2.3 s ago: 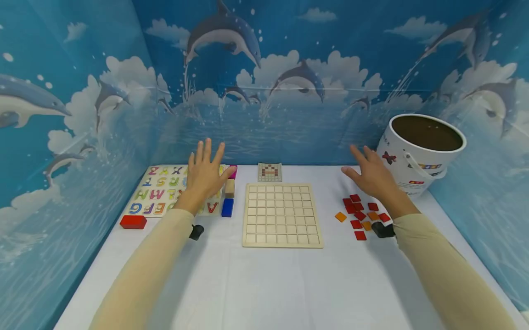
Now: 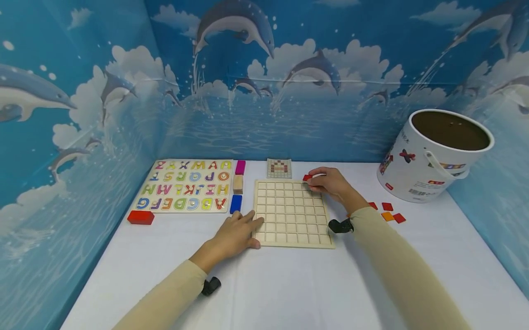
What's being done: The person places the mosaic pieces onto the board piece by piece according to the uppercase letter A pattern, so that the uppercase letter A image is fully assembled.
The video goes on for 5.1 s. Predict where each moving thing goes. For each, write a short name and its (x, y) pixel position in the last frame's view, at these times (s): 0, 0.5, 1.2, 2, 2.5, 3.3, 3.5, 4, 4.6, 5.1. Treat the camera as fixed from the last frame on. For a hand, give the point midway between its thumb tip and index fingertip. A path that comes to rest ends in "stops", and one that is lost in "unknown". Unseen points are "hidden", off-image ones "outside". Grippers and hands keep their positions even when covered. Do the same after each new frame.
red square mosaic tile: (307, 178) (289, 184) stops
red square mosaic tile: (387, 206) (387, 206) (387, 206) (387, 206) (387, 205) (392, 199) (383, 193) (330, 182) (298, 192) (298, 193)
right hand: (317, 177) (296, 184) (359, 186) (394, 204) (394, 206) (398, 194) (390, 188) (338, 181) (306, 193) (309, 192)

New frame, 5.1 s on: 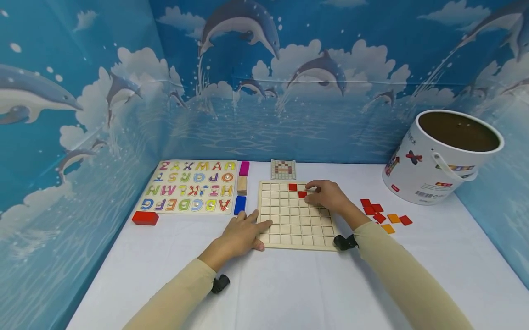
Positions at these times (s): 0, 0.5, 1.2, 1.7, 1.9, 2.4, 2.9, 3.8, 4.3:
red square mosaic tile: (406, 220) (406, 220) (406, 220) (406, 220) (404, 219) (406, 219) (404, 208) (290, 191) (284, 194)
right hand: (314, 193) (375, 191) (421, 212) (412, 217) (411, 219) (414, 220) (407, 205) (296, 191) (293, 192)

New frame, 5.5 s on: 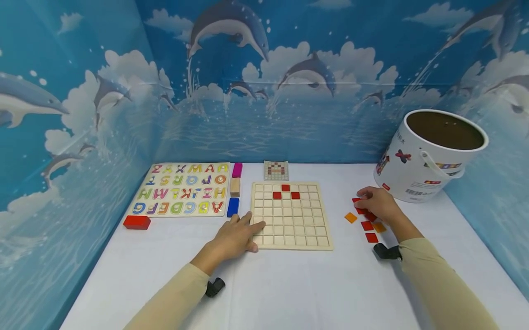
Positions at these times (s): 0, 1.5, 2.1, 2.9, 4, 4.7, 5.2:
red square mosaic tile: (356, 200) (322, 194) (307, 202) stops
red square mosaic tile: (369, 207) (369, 207) (369, 207) hidden (368, 207) (377, 199) (367, 193)
right hand: (364, 200) (331, 193) (315, 202) (367, 195) (376, 208) (380, 201) (372, 192)

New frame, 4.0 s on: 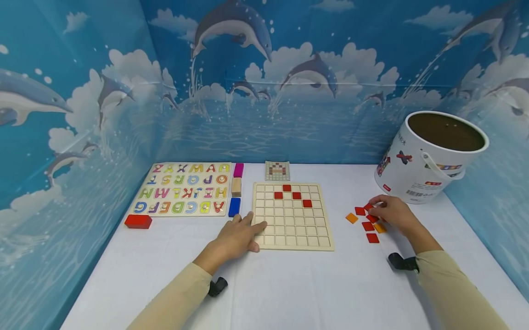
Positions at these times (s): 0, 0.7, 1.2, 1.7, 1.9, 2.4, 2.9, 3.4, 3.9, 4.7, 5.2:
red square mosaic tile: (369, 207) (378, 199) (368, 194) (320, 188) (293, 191) (270, 201) stops
right hand: (377, 208) (380, 201) (372, 193) (326, 187) (301, 192) (278, 203) (291, 199) (364, 190) (376, 197) (367, 205) (365, 212)

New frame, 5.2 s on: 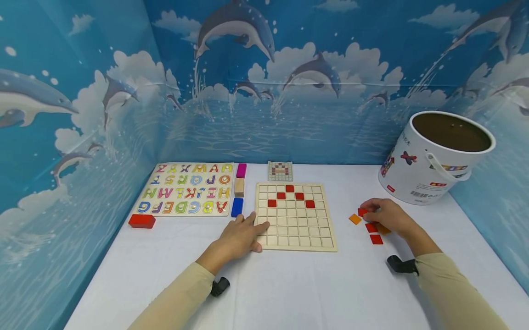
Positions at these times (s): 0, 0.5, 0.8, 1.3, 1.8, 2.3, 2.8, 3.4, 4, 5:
red square mosaic tile: (362, 212) (364, 200) (340, 200) (313, 210) stops
red square mosaic tile: (375, 219) (375, 219) (375, 219) (375, 219) (375, 219) (375, 219) (375, 219) (374, 217) (374, 196) (301, 210)
right hand: (368, 213) (369, 198) (349, 199) (322, 211) (322, 211) (366, 195) (380, 209) (380, 218) (377, 197) (308, 211)

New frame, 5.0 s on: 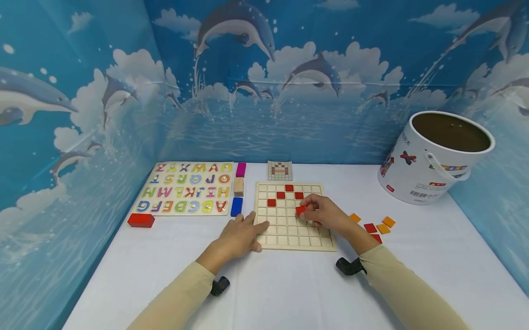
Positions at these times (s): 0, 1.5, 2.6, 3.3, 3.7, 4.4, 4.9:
red square mosaic tile: (301, 210) (272, 211) stops
red square mosaic tile: (370, 228) (370, 228) (370, 226) (370, 223) (367, 216) (317, 219) (313, 220)
right hand: (307, 211) (373, 213) (377, 227) (375, 224) (372, 212) (325, 219) (321, 221)

